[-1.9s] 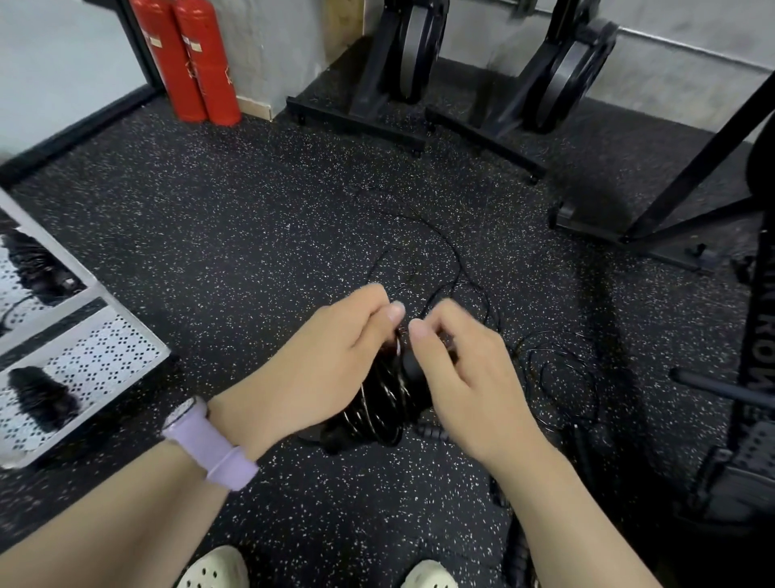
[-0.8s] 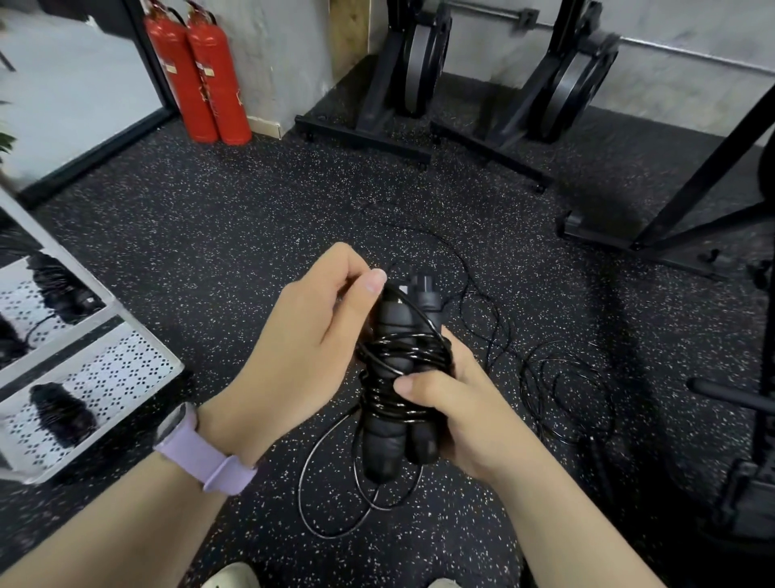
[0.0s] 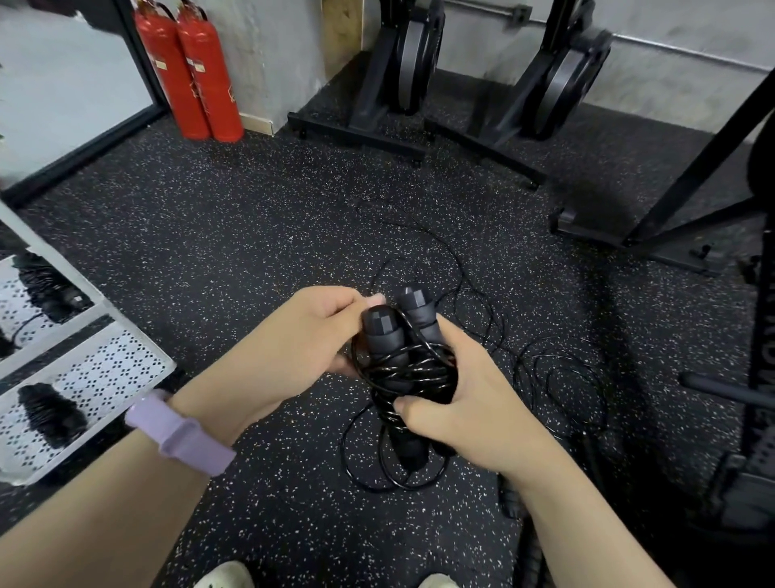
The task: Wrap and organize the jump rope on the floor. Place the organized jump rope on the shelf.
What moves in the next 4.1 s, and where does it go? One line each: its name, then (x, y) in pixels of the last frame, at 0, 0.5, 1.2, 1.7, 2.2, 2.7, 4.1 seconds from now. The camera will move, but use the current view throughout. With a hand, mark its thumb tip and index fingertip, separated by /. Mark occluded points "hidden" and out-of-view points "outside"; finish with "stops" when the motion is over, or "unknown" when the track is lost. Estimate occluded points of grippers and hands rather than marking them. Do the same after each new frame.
black jump rope: (408, 373) (419, 345) (418, 332) (410, 321) (316, 315) (104, 357) (89, 366)
left hand: (383, 299)/(379, 342) (371, 293)/(397, 312) (411, 371)/(407, 346) (398, 342)/(390, 353) (292, 332)/(289, 349) (106, 375)/(114, 384) (99, 378)/(112, 381)
right hand: (394, 404)/(381, 351) (395, 378)/(401, 307) (454, 289)/(397, 291) (436, 293)/(408, 278) (350, 247)/(319, 255) (103, 324)/(127, 307) (114, 381)/(109, 376)

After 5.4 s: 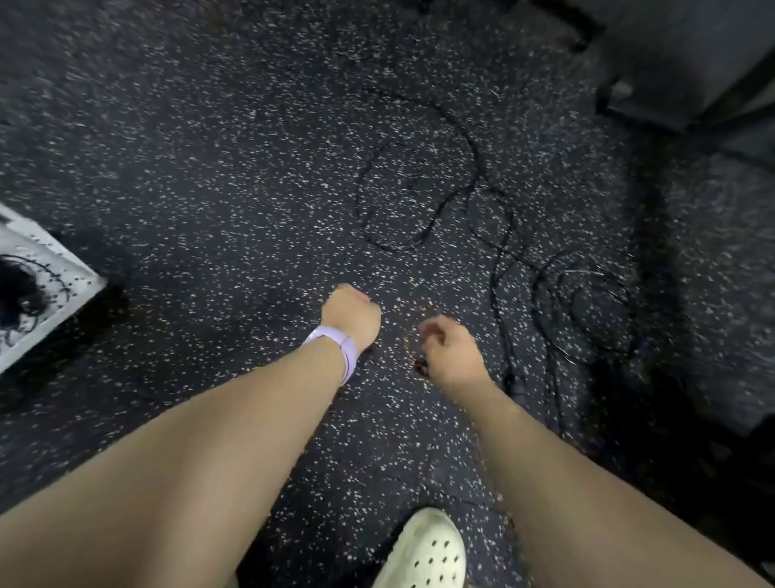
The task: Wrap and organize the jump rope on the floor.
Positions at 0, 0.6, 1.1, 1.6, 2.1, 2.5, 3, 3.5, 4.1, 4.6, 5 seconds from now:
black jump rope: (423, 366) (500, 390) (500, 393) (549, 309) outside hidden hidden hidden (157, 129) (181, 409) hidden
left hand: (359, 309)/(365, 307) (448, 389)/(451, 367) (470, 408)/(457, 399) (541, 322)/(533, 320) (622, 65)/(603, 33) unknown
right hand: (433, 341)/(418, 334) (554, 429)/(545, 418) (501, 406)/(508, 414) (552, 305)/(539, 309) (609, 19)/(561, 44) unknown

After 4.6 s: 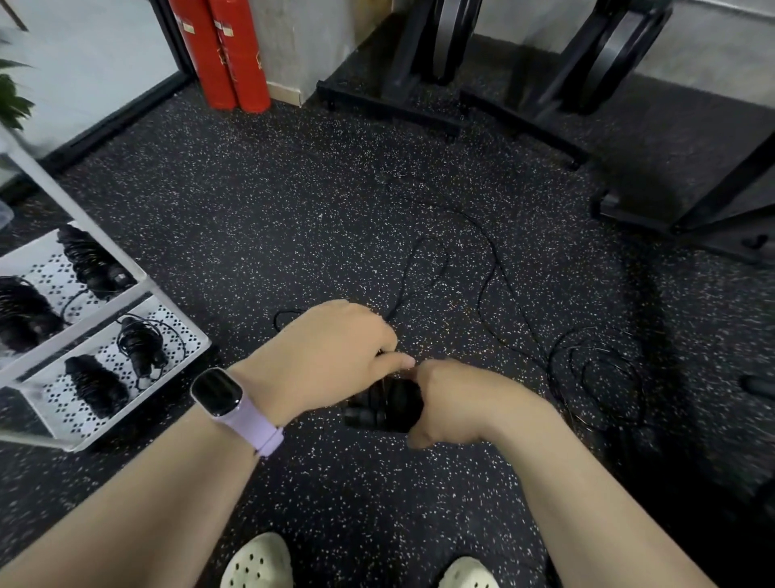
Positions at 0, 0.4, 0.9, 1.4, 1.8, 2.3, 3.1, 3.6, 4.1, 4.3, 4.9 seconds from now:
black jump rope: (387, 404) (403, 409) (498, 285) (492, 283) (404, 372) (386, 325) (480, 296) (379, 389) (480, 262) (512, 269) (374, 403)
left hand: (419, 351)/(368, 368) (435, 328)/(415, 365) (423, 281)/(391, 328) (406, 279)/(368, 311) (420, 311)/(377, 319) (351, 288)/(346, 299) (406, 281)/(353, 308) (378, 286)/(330, 314) (407, 285)/(361, 343) (405, 298)/(360, 337) (409, 292)/(375, 318)
right hand: (413, 439)/(412, 419) (419, 479)/(430, 464) (499, 322)/(464, 284) (494, 322)/(488, 307) (438, 404)/(422, 390) (389, 401)/(385, 374) (490, 331)/(497, 311) (422, 421)/(404, 404) (480, 290)/(476, 279) (510, 291)/(518, 287) (404, 385)/(430, 404)

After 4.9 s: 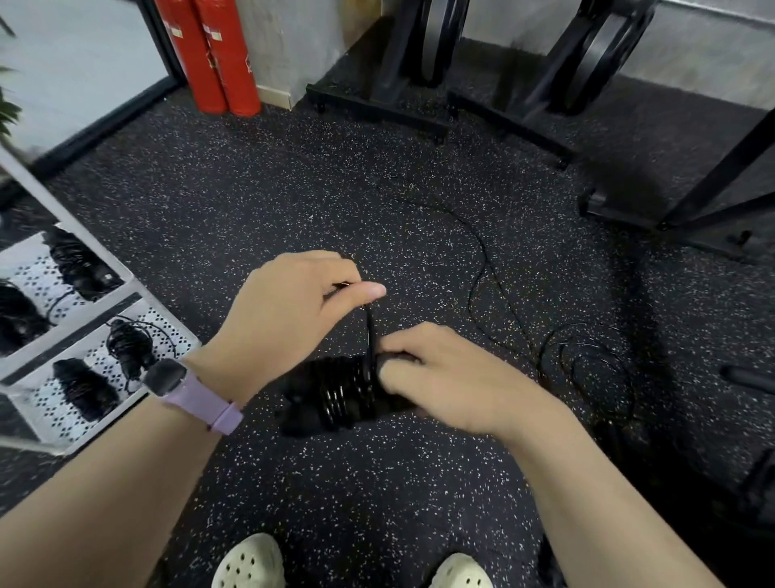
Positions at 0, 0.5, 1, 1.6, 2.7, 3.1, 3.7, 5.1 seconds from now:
black jump rope: (351, 390) (418, 266) (457, 293) (408, 355) (389, 359) (383, 315) (437, 297) (440, 257)
left hand: (384, 281)/(353, 308) (383, 279)/(373, 319) (400, 287)/(360, 313) (399, 281)/(370, 322) (383, 288)/(332, 297) (375, 313)/(356, 330) (414, 319)/(381, 333) (430, 305)/(430, 345)
right hand: (381, 372)/(406, 391) (465, 262)/(416, 283) (497, 267)/(506, 297) (441, 287)/(456, 319) (412, 320)/(422, 335) (435, 273)/(430, 306) (487, 269)/(484, 290) (492, 269)/(483, 281)

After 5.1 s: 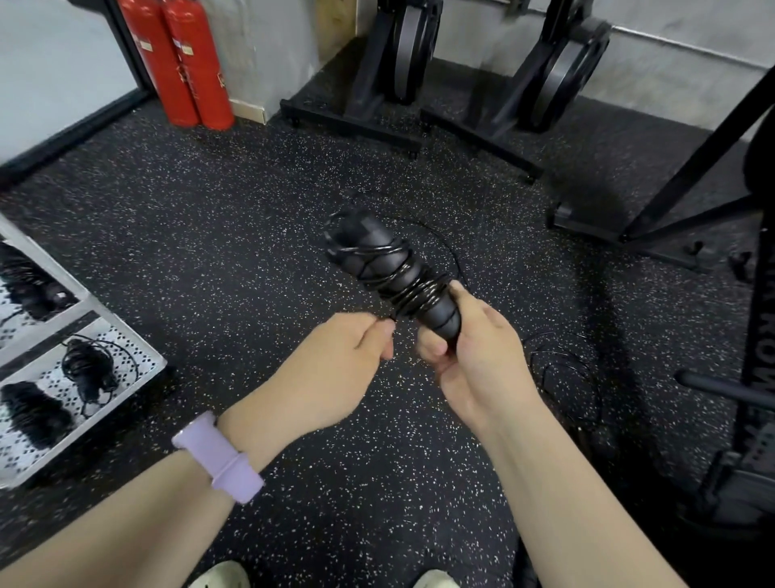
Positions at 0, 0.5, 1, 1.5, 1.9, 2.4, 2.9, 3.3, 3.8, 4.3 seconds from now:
black jump rope: (397, 274) (375, 308) (362, 382) (368, 364) (386, 349) (388, 366) (374, 361) (380, 359) (395, 343) (396, 333)
left hand: (388, 321)/(388, 361) (373, 347)/(366, 345) (378, 368)/(366, 354) (370, 292)/(372, 309) (371, 278)/(376, 281) (382, 284)/(392, 299) (354, 300)/(373, 291) (350, 289)/(361, 273) (349, 299)/(350, 323) (343, 287)/(354, 310)
right hand: (448, 285)/(439, 297) (424, 284)/(429, 300) (365, 344)/(379, 354) (386, 289)/(367, 314) (362, 339)/(352, 304) (373, 315)/(359, 325) (349, 312)/(337, 311) (334, 324)/(348, 318) (367, 370)/(397, 333) (392, 349)/(428, 332)

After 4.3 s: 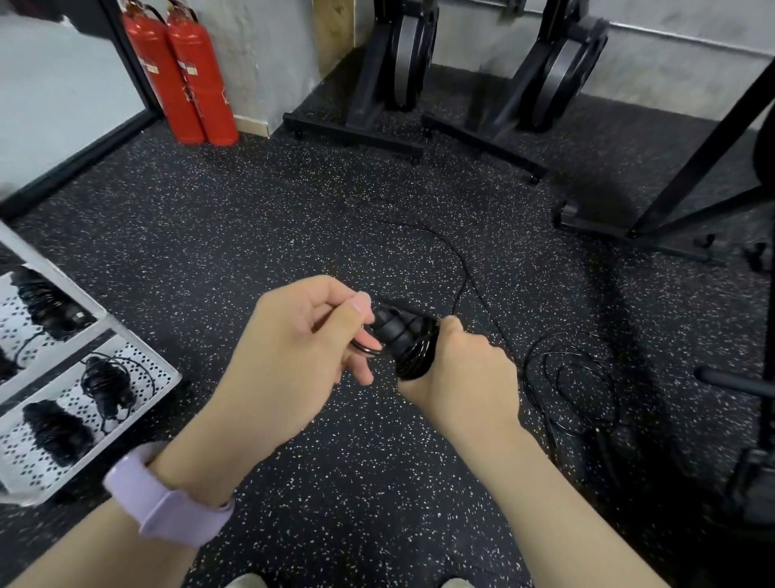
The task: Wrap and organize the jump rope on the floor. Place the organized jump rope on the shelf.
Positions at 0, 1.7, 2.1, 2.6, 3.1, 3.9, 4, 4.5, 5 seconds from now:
black jump rope: (409, 342) hidden hidden hidden hidden (287, 298) (244, 293) outside hidden

